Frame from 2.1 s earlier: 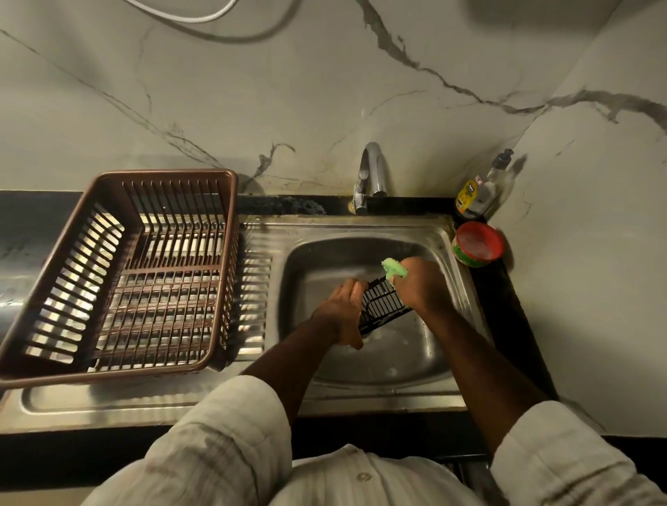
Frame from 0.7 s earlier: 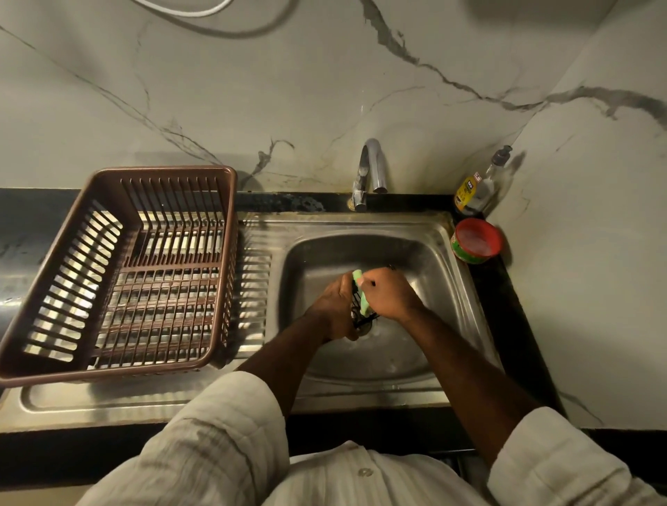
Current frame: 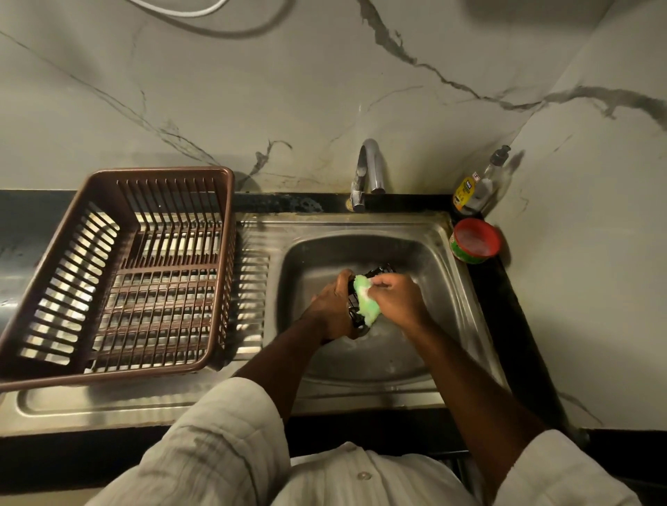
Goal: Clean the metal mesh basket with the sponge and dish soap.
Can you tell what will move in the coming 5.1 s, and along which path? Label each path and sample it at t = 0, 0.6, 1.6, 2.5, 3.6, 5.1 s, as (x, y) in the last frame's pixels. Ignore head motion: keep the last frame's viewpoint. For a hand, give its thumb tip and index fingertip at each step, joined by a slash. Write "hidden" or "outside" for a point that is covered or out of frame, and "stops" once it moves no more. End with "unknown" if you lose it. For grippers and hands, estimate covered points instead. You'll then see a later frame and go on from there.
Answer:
green sponge: (366, 299) (360, 291) (383, 307) (369, 323) (389, 271) (391, 268)
left hand: (365, 334)/(352, 277) (362, 331)/(351, 272) (364, 336)/(351, 273) (363, 336)/(347, 270) (346, 339)/(340, 274) (355, 338)/(350, 274)
right hand: (370, 291)/(369, 281) (357, 301)/(359, 272) (387, 311)/(385, 297) (375, 339)/(365, 314) (383, 279)/(387, 272) (391, 275)/(383, 263)

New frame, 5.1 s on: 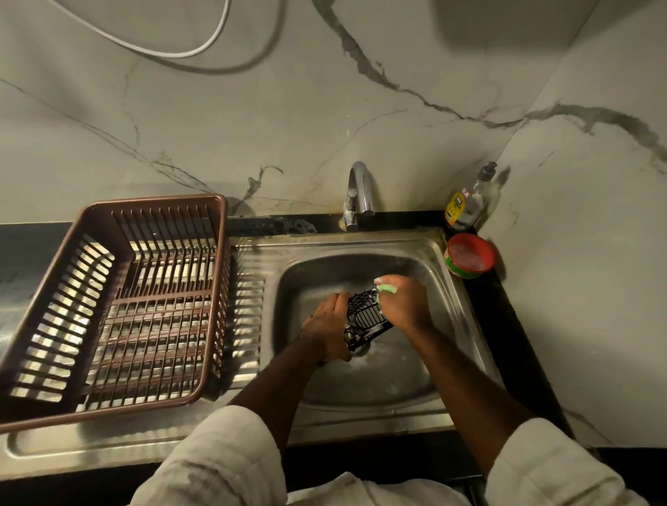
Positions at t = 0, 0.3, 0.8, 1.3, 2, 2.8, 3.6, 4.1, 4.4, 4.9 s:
black wire basket: (368, 317) (364, 321) (366, 322) (362, 328) (366, 326) (370, 315) (351, 323) (341, 327) (357, 328) (351, 334)
green sponge: (386, 288) (371, 290) (377, 297) (362, 300) (354, 300) (362, 321) (399, 341) (400, 325) (371, 266) (370, 293)
left hand: (353, 361)/(345, 295) (354, 363)/(347, 295) (353, 363)/(348, 296) (354, 363)/(352, 298) (354, 359)/(352, 293) (352, 356)/(340, 289) (352, 331)/(335, 290) (324, 284)/(313, 277) (326, 260)/(326, 273) (325, 259)/(323, 272)
right hand: (386, 295)/(378, 283) (377, 296)/(377, 282) (365, 305)/(372, 300) (365, 306)/(365, 304) (360, 303)/(362, 300) (365, 352)/(346, 329) (398, 341)/(403, 326) (398, 329)/(401, 314) (388, 275)/(374, 262) (369, 302)/(370, 304)

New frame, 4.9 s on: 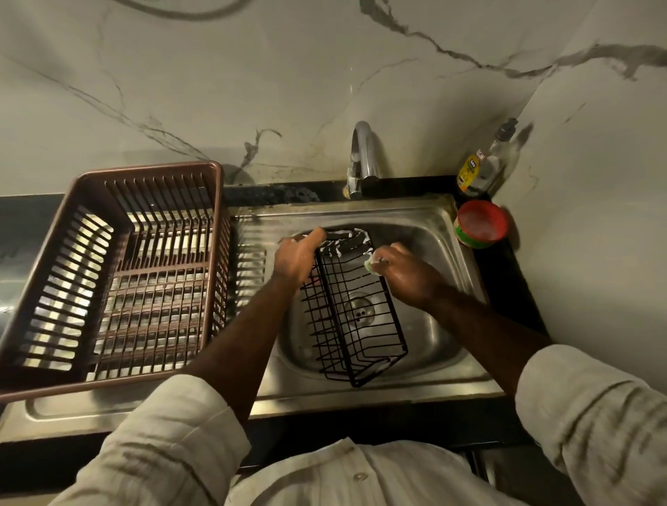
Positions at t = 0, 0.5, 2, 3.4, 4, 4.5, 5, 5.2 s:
black wire basket: (351, 307) (343, 273) (346, 290) (351, 297) (362, 295) (363, 302) (359, 308) (367, 309)
green sponge: (372, 264) (397, 293) (345, 267) (373, 294) (333, 297) (339, 303) (376, 294) (394, 277)
left hand: (323, 228)/(323, 243) (302, 221)/(298, 229) (329, 245)/(317, 235) (347, 328)/(333, 276) (350, 335)/(331, 292) (356, 337)/(341, 294) (353, 342)/(328, 285) (356, 345)/(332, 290)
right hand: (371, 273)/(373, 275) (410, 302)/(392, 295) (338, 260)/(330, 245) (367, 294)/(370, 279) (336, 307)/(332, 294) (341, 316)/(333, 314) (395, 306)/(382, 279) (407, 287)/(396, 265)

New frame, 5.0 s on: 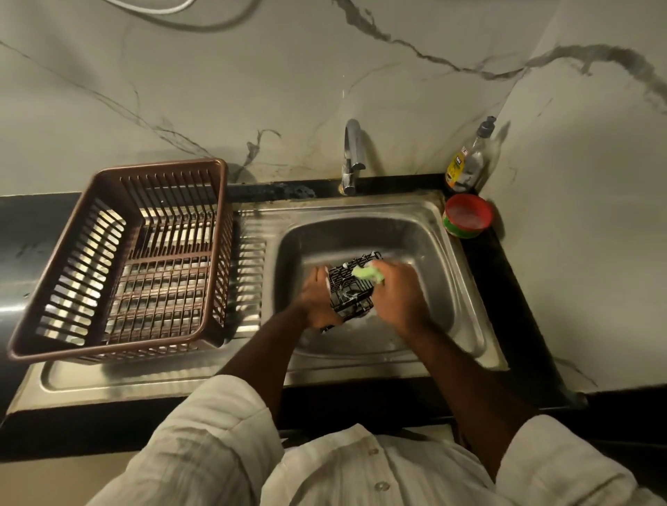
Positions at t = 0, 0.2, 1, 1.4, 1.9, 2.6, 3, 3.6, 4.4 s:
green sponge: (367, 273) (383, 258) (367, 281) (382, 254) (378, 259) (379, 262) (377, 236) (357, 256) (362, 247)
right hand: (384, 284)/(372, 260) (395, 267)/(385, 247) (374, 277)/(377, 284) (387, 252)/(389, 247) (384, 255)/(382, 256) (386, 271)/(380, 259) (382, 239)/(378, 225) (356, 264)/(360, 253) (356, 254)/(361, 242)

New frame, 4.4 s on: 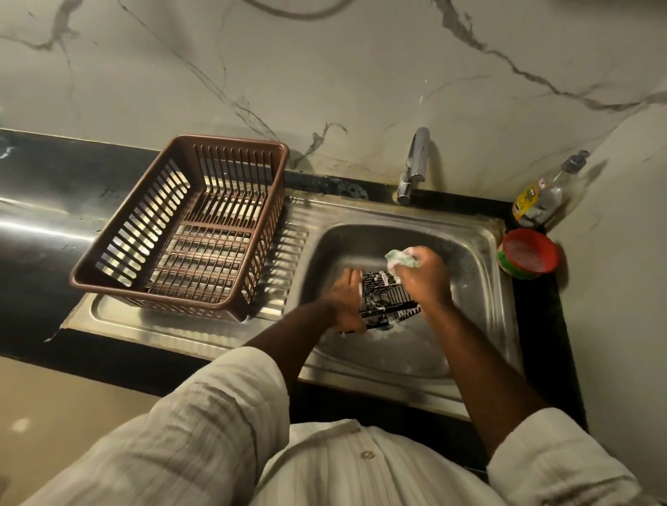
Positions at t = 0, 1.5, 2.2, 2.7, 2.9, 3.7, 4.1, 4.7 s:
green sponge: (400, 261) (355, 294) (439, 282) (410, 313) (408, 314) (397, 315) (413, 309) (432, 303)
left hand: (373, 331)/(353, 273) (370, 308)/(353, 269) (367, 329)/(351, 268) (365, 328)/(351, 270) (362, 325)/(348, 261) stops
right hand: (392, 267)/(400, 255) (356, 297)/(354, 292) (436, 287)/(441, 278) (408, 312)/(410, 302) (409, 319)/(409, 303) (391, 322)/(398, 308) (416, 311)/(414, 301) (432, 296)/(432, 296)

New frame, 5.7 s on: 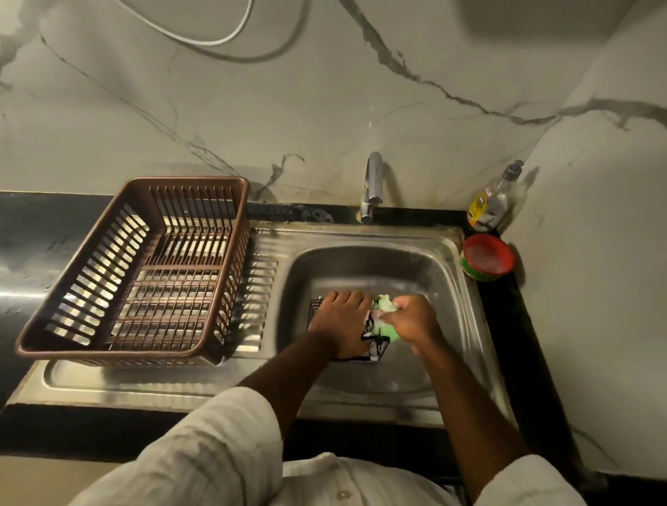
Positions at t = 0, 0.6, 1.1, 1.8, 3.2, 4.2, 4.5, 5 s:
green sponge: (386, 318) (401, 319) (401, 327) (394, 318) (403, 305) (375, 327) (376, 308) (356, 325)
left hand: (376, 342)/(368, 298) (376, 347)/(377, 303) (383, 348)/(379, 302) (376, 346)/(373, 299) (389, 342)/(372, 284) (379, 347)/(365, 280) (361, 337)/(345, 285) (357, 337)/(347, 293)
right hand: (372, 315)/(385, 318) (396, 322)/(394, 316) (395, 340)/(396, 329) (387, 341)/(388, 322) (399, 319)/(400, 309) (383, 330)/(376, 327) (388, 318)/(383, 311) (370, 342)/(360, 346)

